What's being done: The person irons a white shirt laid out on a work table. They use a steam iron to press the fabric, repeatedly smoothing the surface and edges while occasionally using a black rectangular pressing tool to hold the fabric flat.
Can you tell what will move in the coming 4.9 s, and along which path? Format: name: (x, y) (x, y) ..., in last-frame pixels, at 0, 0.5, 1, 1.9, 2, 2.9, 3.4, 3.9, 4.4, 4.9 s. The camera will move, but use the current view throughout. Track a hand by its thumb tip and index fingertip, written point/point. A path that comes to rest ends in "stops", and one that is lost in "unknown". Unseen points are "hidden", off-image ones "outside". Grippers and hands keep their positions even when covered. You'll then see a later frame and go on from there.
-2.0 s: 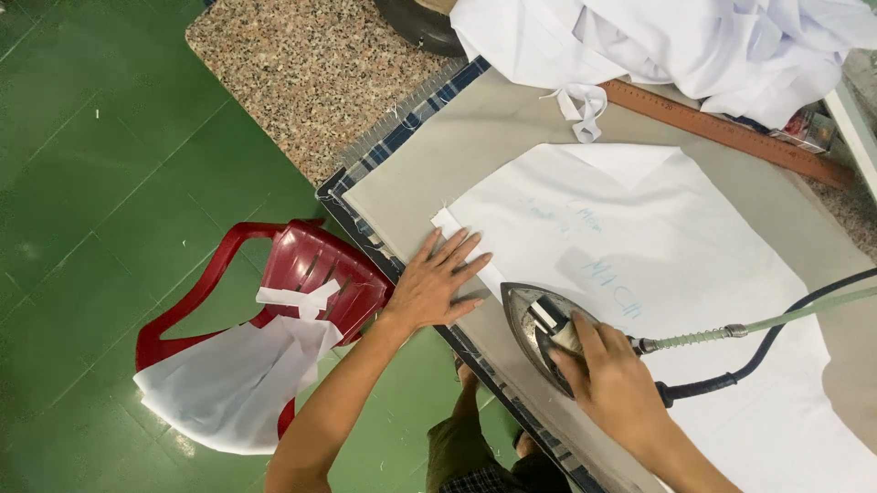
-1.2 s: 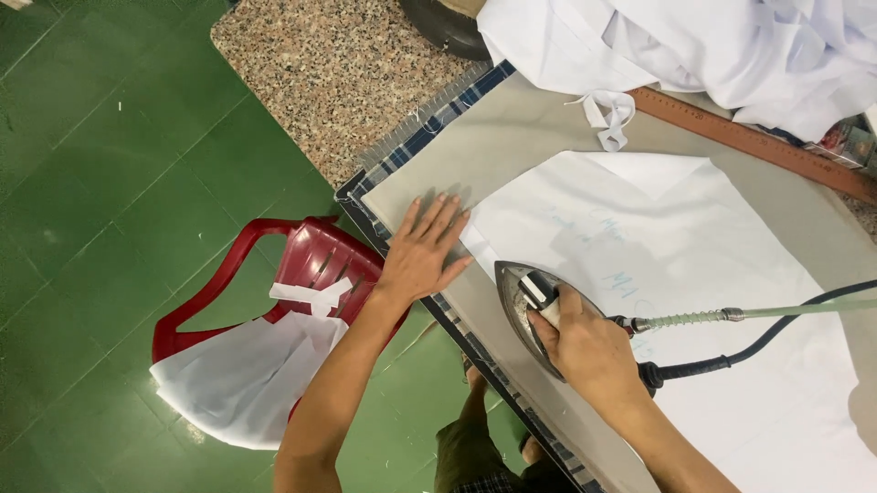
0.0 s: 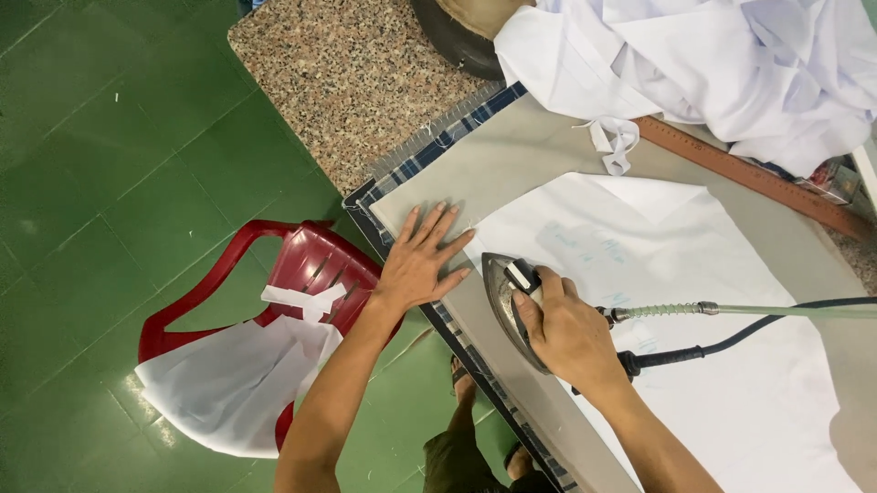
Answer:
steam iron: (540, 314) (540, 313) (531, 306) (510, 279) (509, 278) (515, 275) (728, 474) outside outside outside
black rectangular pressing block: hidden hidden hidden hidden hidden (385, 341) (567, 351) outside outside (510, 269)
left hand: (472, 269)/(478, 230) (473, 267)/(482, 230) (471, 267)/(479, 228) outside outside (365, 348)/(374, 331) (519, 349)/(566, 336) outside (601, 472)/(671, 464) (494, 277)/(483, 240)
right hand: (516, 294)/(541, 276) (516, 297)/(541, 278) (508, 296)/(541, 280) (481, 255)/(516, 252) (481, 254)/(515, 250) (480, 256)/(499, 254) (699, 449)/(712, 438) outside outside outside

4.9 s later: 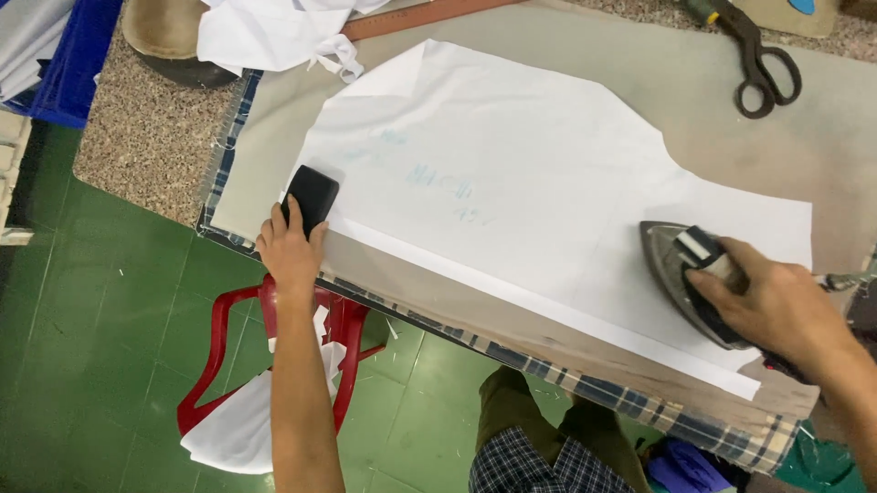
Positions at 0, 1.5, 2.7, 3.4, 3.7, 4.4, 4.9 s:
steam iron: (703, 282) (509, 284) (577, 322) (596, 325) (620, 333) (635, 343) (636, 343)
left hand: (323, 221)/(290, 199) (457, 346)/(447, 305) (794, 405)/(730, 361) (794, 406)/(734, 366) (842, 431)/(781, 382) (796, 399)/(748, 375) (792, 399)/(756, 377)
right hand: (696, 279)/(718, 244) (474, 305)/(490, 278) (600, 331)/(558, 297) (547, 323)/(568, 303) (571, 330)/(595, 309) (594, 340)/(598, 318) (593, 347)/(601, 321)

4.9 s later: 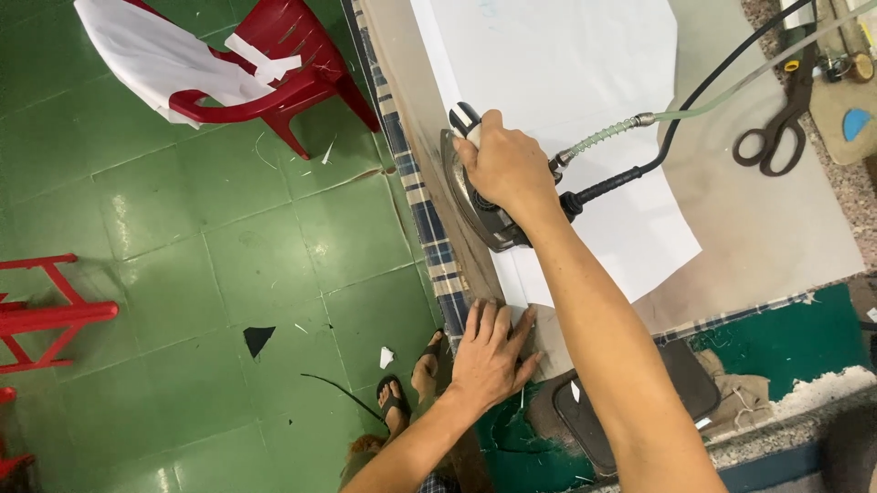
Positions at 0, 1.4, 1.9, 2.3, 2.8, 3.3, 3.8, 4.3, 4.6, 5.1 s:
steam iron: (491, 186) (544, 321) (542, 315) (529, 261) (523, 246) (507, 203) (501, 194) (499, 172) (481, 112) (481, 119)
left hand: (538, 351)/(534, 309) (477, 241)/(489, 197) (486, 245)/(507, 202) (475, 203)/(491, 165) (463, 178)/(481, 133) (462, 173)/(478, 127) (443, 117)/(463, 77) (444, 117)/(463, 75) (421, 31)/outside (418, 64)/(440, 23)
right hand: (461, 143)/(486, 147) (526, 311)/(559, 316) (522, 311)/(556, 310) (507, 250)/(539, 262) (503, 241)/(537, 248) (488, 191)/(523, 206) (481, 192)/(516, 197) (478, 163)/(512, 175) (459, 108)/(496, 115) (459, 117)/(496, 125)

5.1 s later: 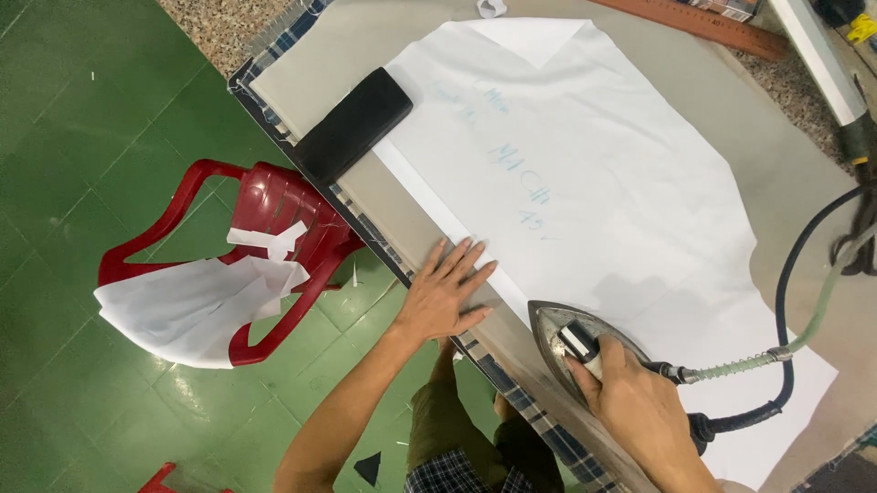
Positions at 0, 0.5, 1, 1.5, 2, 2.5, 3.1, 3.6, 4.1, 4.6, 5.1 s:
steam iron: (589, 356) (555, 320) (546, 314) (519, 281) (507, 270) (499, 269) (460, 223) (455, 220) (442, 207) (439, 204) (430, 192)
black rectangular pressing block: (354, 126) (354, 126) (333, 90) (328, 83) (297, 42) (283, 35) (271, 11) (267, 24) stops
left hand: (494, 309)/(496, 261) (485, 304)/(492, 257) (370, 146)/(347, 105) (439, 244)/(444, 199) (314, 86)/(299, 50) (409, 212)/(420, 172) (304, 71)/(300, 34) (378, 186)/(394, 142) (356, 143)/(350, 93) (366, 162)/(374, 114) (344, 147)/(339, 102)
right hand: (571, 368)/(603, 352) (531, 323)/(565, 310) (524, 320)/(558, 305) (489, 283)/(525, 273) (476, 270)/(510, 260) (469, 266)/(503, 257) (424, 217)/(459, 209) (420, 216)/(457, 208) (407, 199)/(444, 190) (406, 197)/(443, 190) (395, 183)/(434, 176)

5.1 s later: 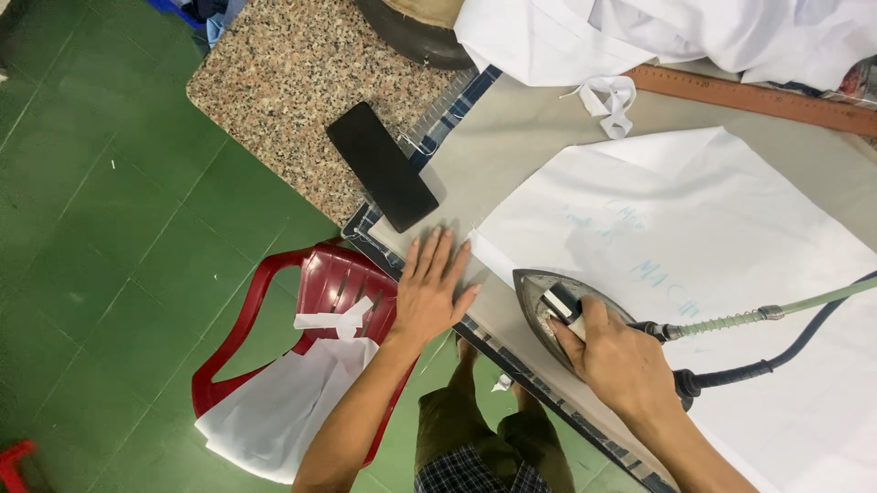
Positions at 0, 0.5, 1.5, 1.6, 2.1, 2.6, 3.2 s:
steam iron: (577, 322) (566, 314) outside outside outside outside outside
white shirt panel with blue markings: (754, 326) (754, 326) (754, 326) (754, 326) (754, 326) (733, 353) (762, 374)
left hand: (479, 286)/(468, 240) (481, 282)/(472, 235) (473, 303)/(447, 274) (476, 333)/(449, 304) (528, 360)/(529, 330) (507, 292)/(495, 272) (568, 328)/(556, 279)
right hand: (554, 329)/(588, 312) (537, 319)/(569, 303) outside outside outside outside outside

